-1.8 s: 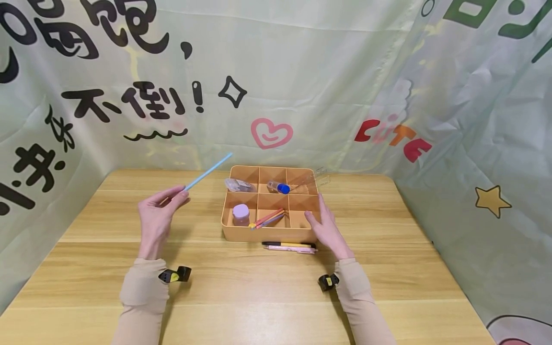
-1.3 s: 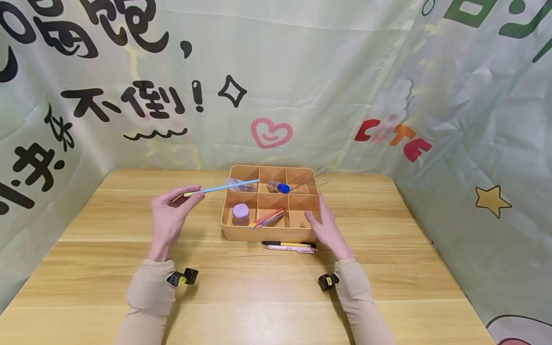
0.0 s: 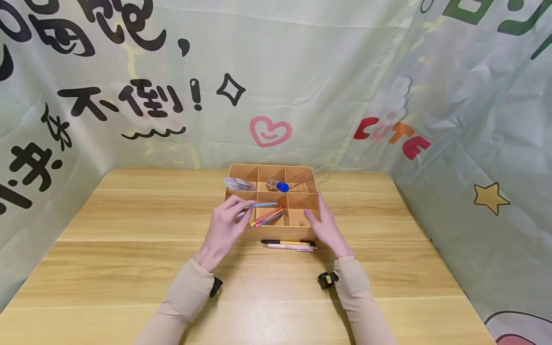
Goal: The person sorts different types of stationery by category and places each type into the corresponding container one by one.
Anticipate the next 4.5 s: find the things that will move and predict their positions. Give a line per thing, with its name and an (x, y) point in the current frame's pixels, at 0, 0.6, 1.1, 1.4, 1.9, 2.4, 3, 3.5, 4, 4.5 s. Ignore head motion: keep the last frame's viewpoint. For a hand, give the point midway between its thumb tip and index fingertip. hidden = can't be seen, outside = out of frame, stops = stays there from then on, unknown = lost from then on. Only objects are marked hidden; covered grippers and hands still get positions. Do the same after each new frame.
left hand: (258, 209) (262, 211) (264, 215) (265, 217) (233, 195) stops

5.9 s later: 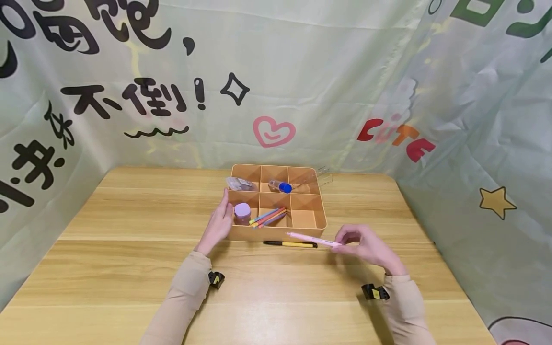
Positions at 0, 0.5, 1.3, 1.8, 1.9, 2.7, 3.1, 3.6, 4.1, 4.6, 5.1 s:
pink pen: (316, 240) (337, 205) (324, 196) (316, 207) (315, 208) (312, 212) (310, 213) (309, 217) stops
right hand: (340, 251) (360, 221) (345, 202) (330, 211) (328, 212) (321, 216) (319, 217) (319, 220) (320, 217) (311, 242) (315, 249)

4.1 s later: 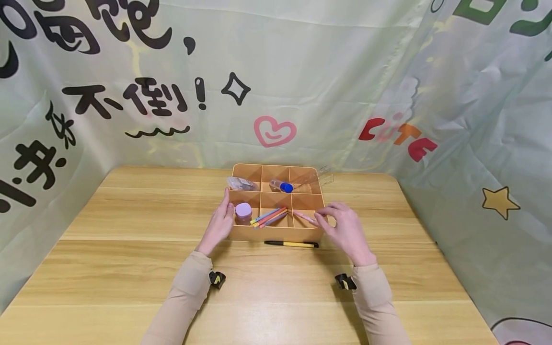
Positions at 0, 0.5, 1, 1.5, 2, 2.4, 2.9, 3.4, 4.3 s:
right hand: (321, 217) (312, 243) (316, 249) (316, 248) (313, 246) (311, 247) (312, 251) (313, 258) (312, 267)

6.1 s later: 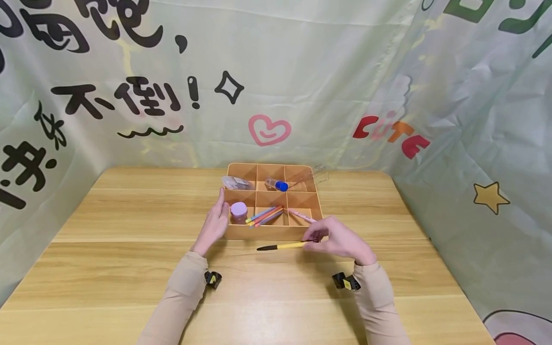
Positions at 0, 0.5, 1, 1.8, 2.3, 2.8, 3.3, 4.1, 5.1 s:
yellow and black pen: (286, 245) (291, 232) (304, 214) (317, 196) (320, 200) (317, 206) (314, 209) (312, 213) (308, 215)
right hand: (308, 248) (313, 234) (327, 219) (338, 202) (335, 204) (330, 209) (326, 211) (320, 214) (333, 200)

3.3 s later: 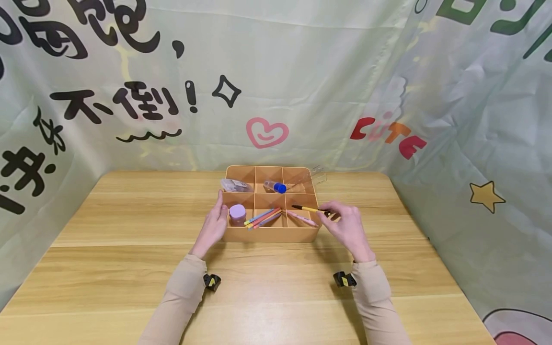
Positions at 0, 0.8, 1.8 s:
right hand: (324, 212) (318, 215) (330, 201)

